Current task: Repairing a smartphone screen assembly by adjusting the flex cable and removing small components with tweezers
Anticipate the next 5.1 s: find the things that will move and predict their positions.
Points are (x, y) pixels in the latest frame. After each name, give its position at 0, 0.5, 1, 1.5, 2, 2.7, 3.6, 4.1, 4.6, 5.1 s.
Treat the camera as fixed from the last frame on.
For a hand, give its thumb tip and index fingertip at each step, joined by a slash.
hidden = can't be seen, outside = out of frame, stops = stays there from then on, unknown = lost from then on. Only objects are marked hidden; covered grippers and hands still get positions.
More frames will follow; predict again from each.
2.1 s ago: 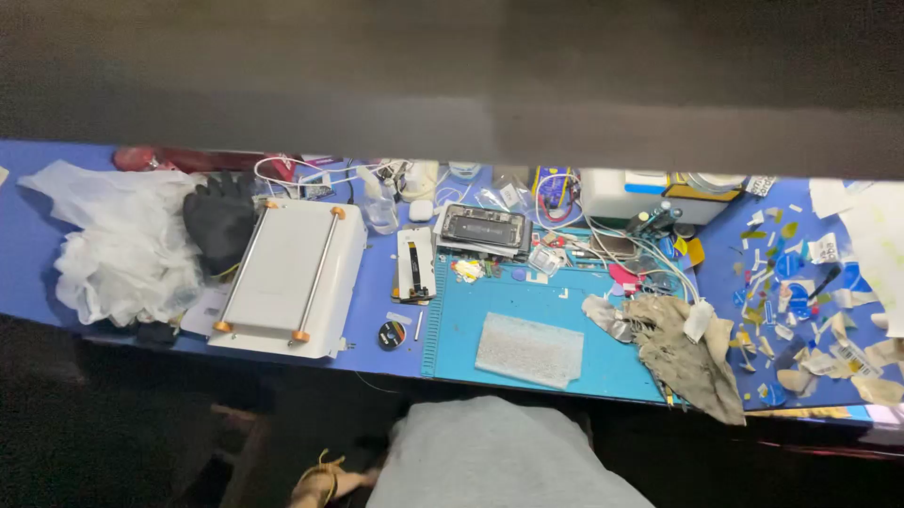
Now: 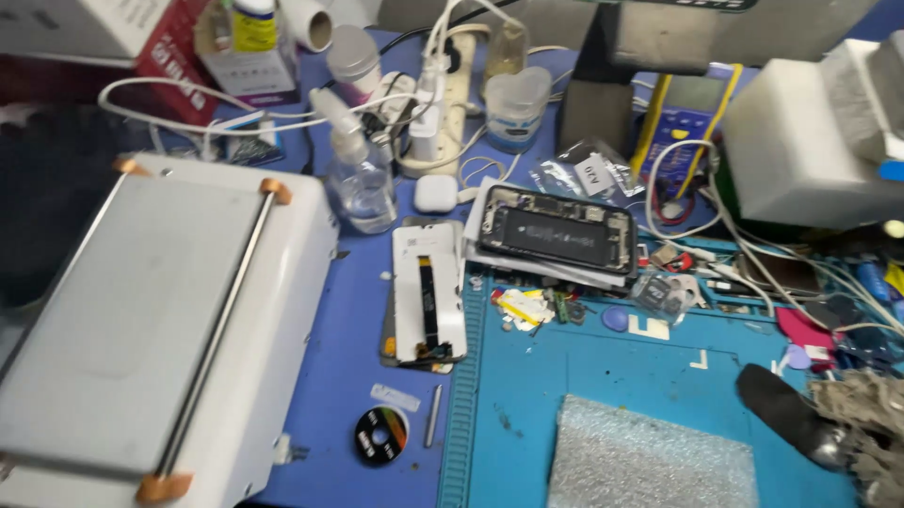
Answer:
white-backed phone screen with black flex cable: (428, 292) (428, 292) (428, 292) (431, 275) (414, 289) (388, 282) (654, 309) (765, 320) (652, 353) (400, 302)
silver-backed phone screen with orange flex cable: hidden hidden hidden hidden hidden (412, 390) (421, 284) (417, 285) (378, 312) (280, 398)
left hand: (512, 445)/(518, 428) (482, 497)/(492, 479) (442, 412)/(378, 334) (461, 309)/(398, 234) (446, 319)/(386, 236) (383, 283)/(348, 242) (447, 308)/(390, 255) (446, 314)/(381, 246) (346, 299)/(356, 244) (246, 438)/(305, 349)

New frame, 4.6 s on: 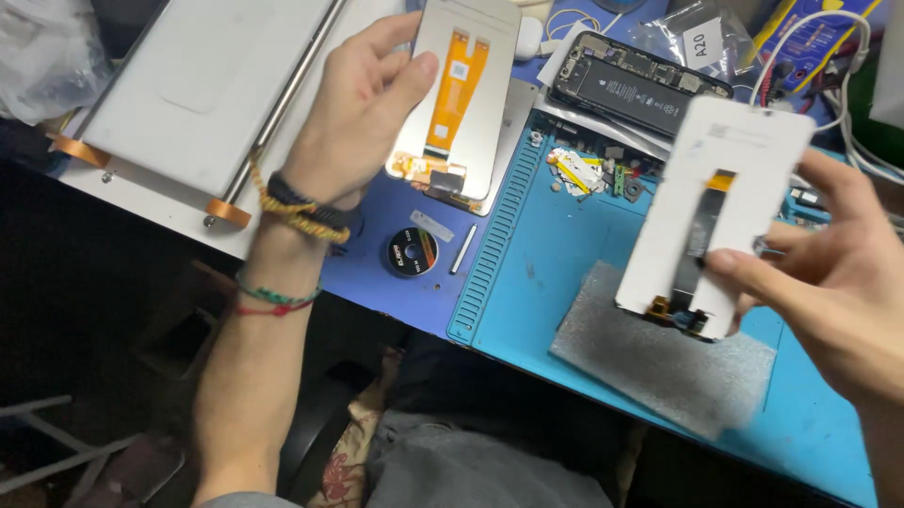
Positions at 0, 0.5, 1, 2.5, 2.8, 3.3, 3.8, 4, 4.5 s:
white-backed phone screen with black flex cable: (713, 219) (467, 136) (488, 119) (457, 133) stops
silver-backed phone screen with orange flex cable: (456, 96) (357, 144) (372, 161) (621, 256) (703, 272) (676, 356) (675, 366) (668, 365) (670, 376)
left hand: (433, 60)/(451, 18) (331, 145)/(388, 101) (277, 126)/(445, 113) (576, 247)/(595, 227) (673, 276)/(660, 227) (549, 314)/(524, 248) (660, 413)/(657, 279) (666, 410)/(668, 288) (668, 392)/(678, 293)
right hand: (714, 262)/(772, 146) (455, 153)/(473, 105) (458, 164)/(459, 139) (674, 354)/(684, 298) (773, 369)/(790, 345) (732, 429)/(707, 390) (726, 438)/(765, 398) (724, 435)/(840, 357) (721, 443)/(835, 356)

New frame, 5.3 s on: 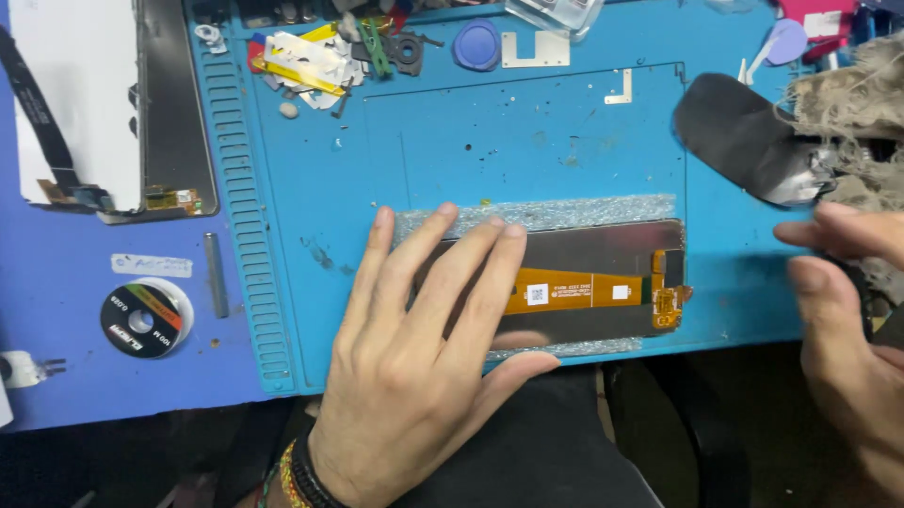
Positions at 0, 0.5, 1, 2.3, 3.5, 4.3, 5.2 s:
silver-backed phone screen with orange flex cable: (548, 288) (556, 290) (560, 288) (563, 284) (604, 295) (586, 313) (568, 356)
left hand: (571, 351)/(518, 234) (592, 349)/(550, 219) (587, 342)/(552, 210) (590, 341)/(549, 215) (793, 378)/(732, 210) (718, 348)/(706, 214) (692, 420)/(688, 277)
right hand: (797, 259)/(814, 208) (809, 261)/(802, 236) (703, 282)/(698, 244) (709, 280)/(715, 286) (728, 293)/(731, 309) (718, 318)/(702, 323) (745, 304)/(743, 311)

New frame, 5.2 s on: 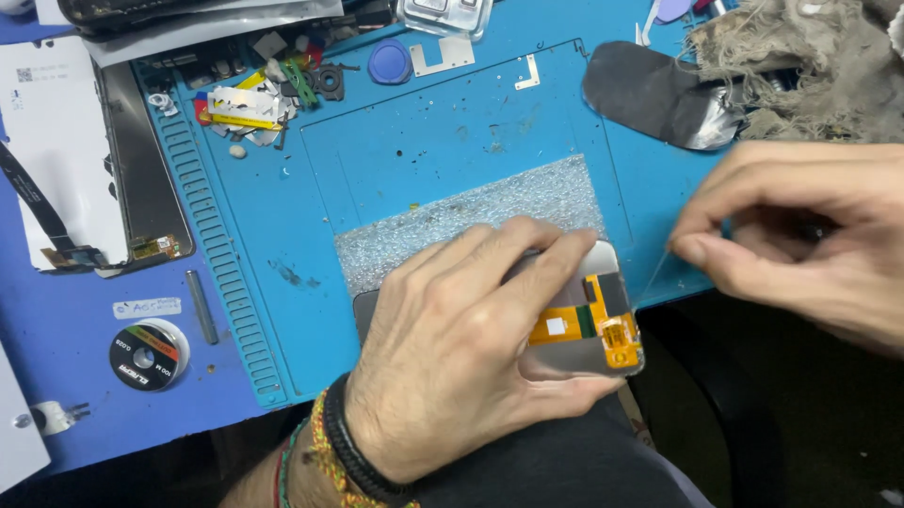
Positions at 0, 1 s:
silver-backed phone screen with orange flex cable: (500, 329) (473, 288)
left hand: (627, 371)/(589, 236) (587, 328)/(555, 190)
right hand: (673, 255)/(675, 262) (738, 253)/(725, 242)

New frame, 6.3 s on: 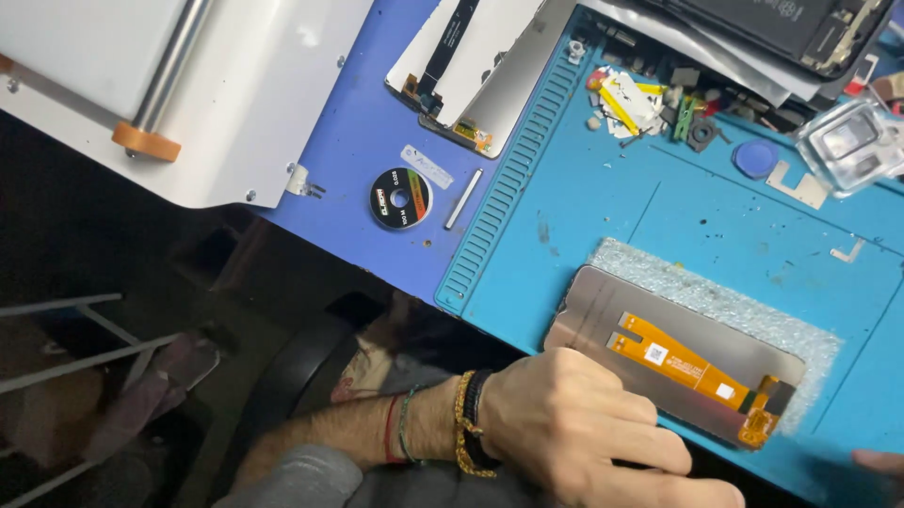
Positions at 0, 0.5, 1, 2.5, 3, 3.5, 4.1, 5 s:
left hand: (675, 462)/(735, 497) (561, 469)/outside outside (542, 364)/(550, 377) (490, 363)/(508, 384) (596, 408)/(611, 420) (744, 425)/(755, 401) (686, 438)/(708, 439)

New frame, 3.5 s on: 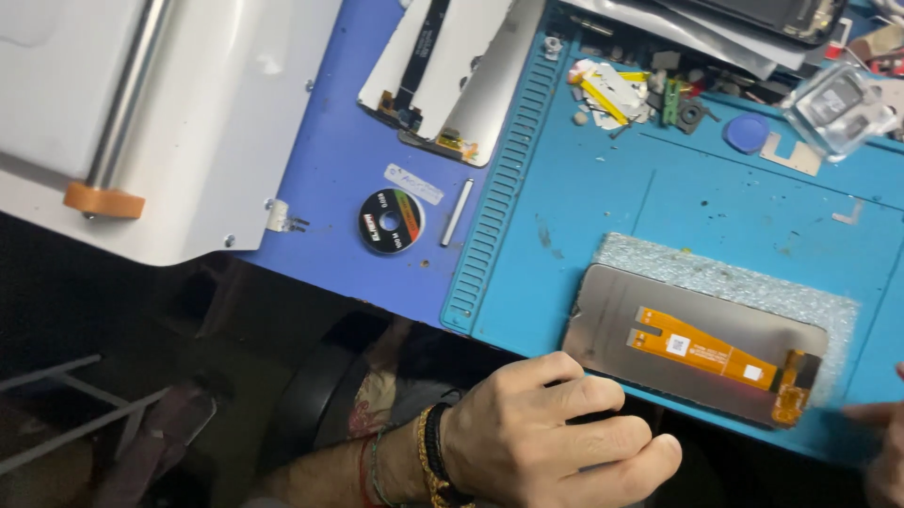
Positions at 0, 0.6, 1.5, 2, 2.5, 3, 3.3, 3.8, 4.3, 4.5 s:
left hand: (650, 437)/(666, 446) (802, 430)/(808, 402) (734, 442)/(757, 441) (711, 448)/(736, 444) (715, 433)/(738, 444) (701, 427)/(718, 441) (715, 428)/(737, 446) (777, 447)/(790, 456) (750, 421)/(776, 328) (732, 428)/(764, 333)
right hand: (897, 397)/(900, 361) outside outside outside outside outside outside outside outside outside

